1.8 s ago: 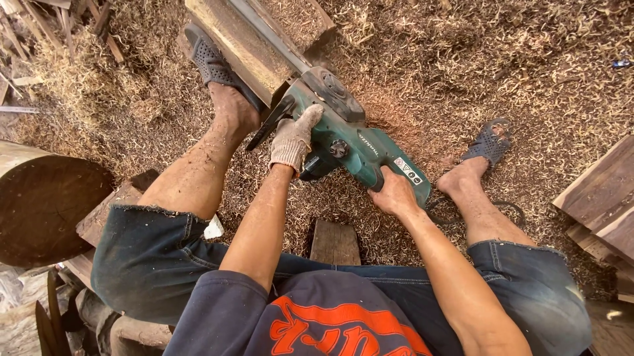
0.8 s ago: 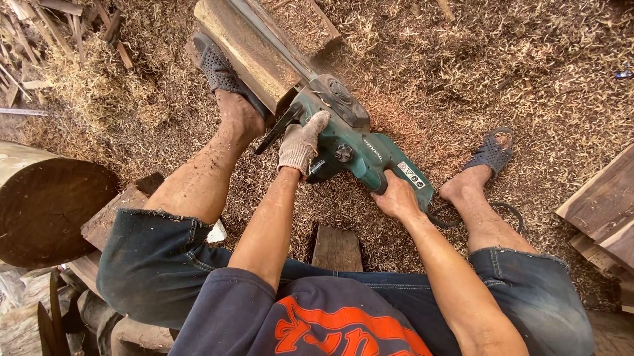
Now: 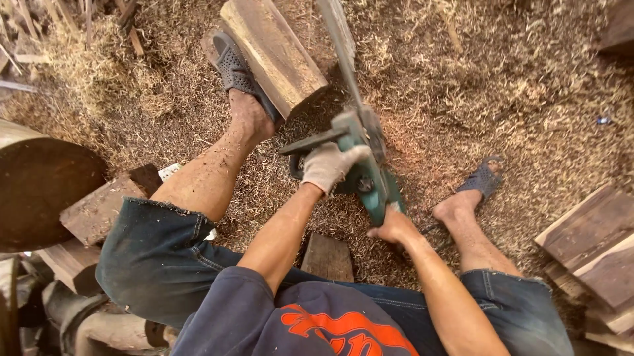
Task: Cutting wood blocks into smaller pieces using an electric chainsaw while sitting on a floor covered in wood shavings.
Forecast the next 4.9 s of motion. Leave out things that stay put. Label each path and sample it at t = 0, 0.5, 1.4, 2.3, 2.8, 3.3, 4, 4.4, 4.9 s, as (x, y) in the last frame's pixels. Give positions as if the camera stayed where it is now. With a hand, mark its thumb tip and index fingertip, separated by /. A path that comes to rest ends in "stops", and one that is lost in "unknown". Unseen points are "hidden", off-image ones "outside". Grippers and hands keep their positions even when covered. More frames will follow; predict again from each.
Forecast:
teal electric chainsaw: (363, 158) (372, 194) (369, 191) (369, 191) (373, 185) (353, 153) (346, 145) stops
faceted wood block with pale streaks: (272, 54) (272, 54) (259, 52) (276, 55) stops
left hand: (365, 151)/(349, 157) (357, 167)/(349, 171) (261, 60)/(246, 77) (387, 172)/(371, 174) (392, 190)/(369, 190) (358, 149)/(340, 165) (347, 144)/(329, 159) (346, 141)/(323, 155) (334, 138)/(320, 151)
right hand: (367, 232)/(387, 207) (306, 133)/(332, 107) (274, 73)/(303, 54) (403, 215)/(423, 196) (393, 214)/(413, 192) (383, 229)/(401, 203) (374, 211)/(388, 197) stops

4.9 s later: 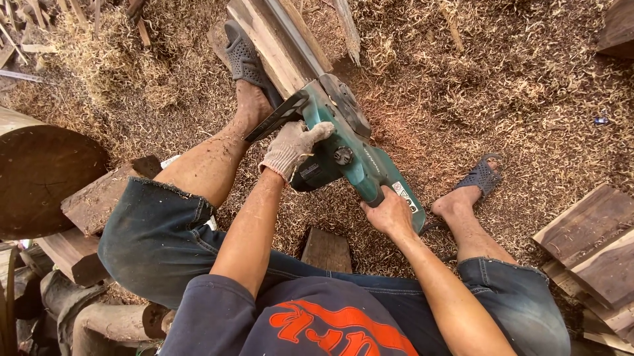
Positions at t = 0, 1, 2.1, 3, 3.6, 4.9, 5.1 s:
left hand: (327, 130)/(312, 143) (332, 129)/(310, 136) (324, 126)/(305, 142) (318, 123)/(309, 135) (317, 121)/(309, 132) (342, 133)/(316, 131) (342, 132)/(317, 131)
right hand: (361, 206)/(377, 193) (364, 202)/(378, 190) (356, 205)/(375, 194) (347, 207)/(373, 199) (344, 209)/(372, 201) (370, 202)/(379, 186) (370, 201)/(379, 184)

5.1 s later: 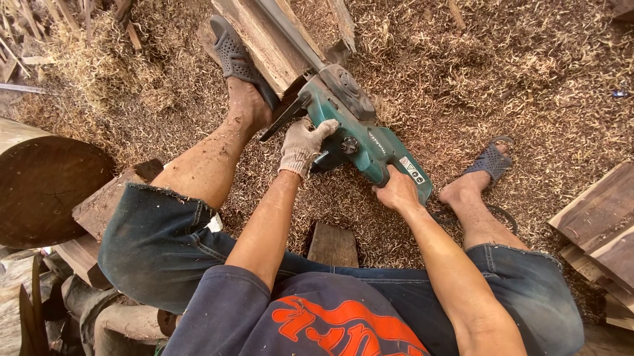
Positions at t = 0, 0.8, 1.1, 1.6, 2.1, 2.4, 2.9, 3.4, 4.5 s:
teal electric chainsaw: (348, 127) (362, 134) (384, 155) (380, 162) (352, 149) (343, 144) (359, 141) (364, 133) (346, 154)
faceted wood block with pale streaks: (267, 42) (267, 42) (267, 42) (251, 6) (267, 19) (432, 51) outside outside outside
left hand: (339, 122)/(314, 123) (355, 131)/(333, 135) (379, 147)/(353, 148) (271, 12)/(240, 44) (276, 51)/(279, 43) (420, 78)/(417, 53) (495, 168)/(495, 121) (376, 157)/(356, 125) (374, 158)/(357, 140)
right hand: (375, 190)/(383, 173) (370, 199)/(386, 174) (373, 211)/(393, 194) (372, 203)/(393, 183) (377, 187)/(391, 175) (381, 183)/(389, 169) (378, 176)/(392, 163) (379, 165)/(393, 155) outside

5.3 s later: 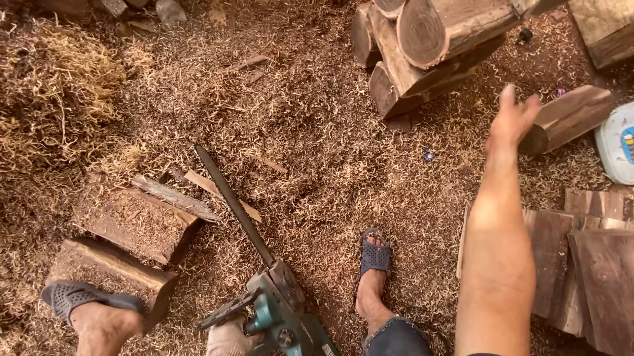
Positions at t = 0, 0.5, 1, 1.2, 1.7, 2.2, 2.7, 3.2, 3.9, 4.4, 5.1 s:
teal electric chainsaw: (277, 316) (281, 311) (286, 304) (289, 300) (289, 300) (289, 300) (289, 300) (289, 300) (291, 281) (240, 279) (239, 276)
brown wood block with gray bark streak: (540, 5) outside outside outside (325, 185) (217, 238) (146, 245) (153, 237) stops
right hand: (508, 88)/(539, 97) (531, 1)/outside (498, 3)/outside (458, 59)/(557, 72) (356, 255)/(370, 209) (153, 260)/(182, 226) (102, 267)/(122, 232) (252, 289)/(267, 261) outside/(333, 324) (273, 326)/(283, 298) (281, 323)/(286, 300)

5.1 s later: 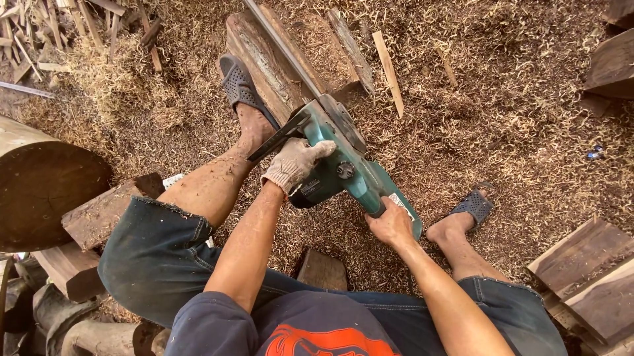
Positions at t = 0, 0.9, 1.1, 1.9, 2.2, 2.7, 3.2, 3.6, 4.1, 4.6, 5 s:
left hand: (336, 146)/(321, 159) (327, 144)/(311, 160) (321, 144)/(312, 155) (330, 144)/(313, 157) (332, 146)/(314, 157) (325, 146)/(317, 152) (324, 142)/(315, 153) (321, 139)/(315, 149) (318, 137)/(313, 147) (329, 141)/(323, 149) (338, 144)/(327, 151)
right hand: (367, 217)/(378, 202) (366, 219)/(378, 206) (367, 219)/(378, 208) (366, 217)/(380, 206) (368, 216)/(378, 203) (364, 218)/(378, 206) (361, 219)/(378, 208) (357, 221)/(376, 209) (350, 222)/(375, 212) (362, 220)/(382, 210) (373, 217)/(381, 204)

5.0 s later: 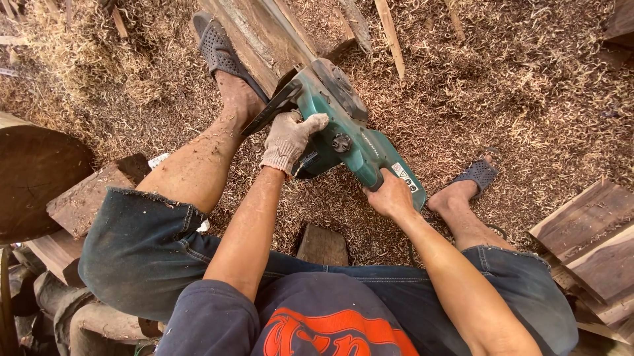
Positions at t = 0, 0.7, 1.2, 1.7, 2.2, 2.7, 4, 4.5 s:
teal electric chainsaw: (337, 126) (342, 127) (367, 159) (362, 187) (375, 197) stops
brown wood block with gray bark streak: (256, 38) (256, 38) (256, 38) (256, 38) (256, 38) (256, 38) (270, 38) (247, 53)
bunch of thin wood offcut strips: (372, 30) (372, 30) (372, 30) (372, 30) outside outside hidden hidden
left hand: (326, 117)/(314, 126) (332, 120)/(306, 122) (361, 155)/(336, 155) (354, 180)/(334, 171) (307, 103)/(290, 103) (301, 102)/(294, 114) (228, 51)/(233, 78) (236, 52)/(220, 69)
right hand: (366, 193)/(375, 179) (364, 189)/(377, 177) (370, 227)/(380, 218) (309, 53)/(325, 33) (323, 38)/(336, 9) (354, 16)/(364, 8) (288, 41)/(301, 23) (272, 52)/(278, 32)

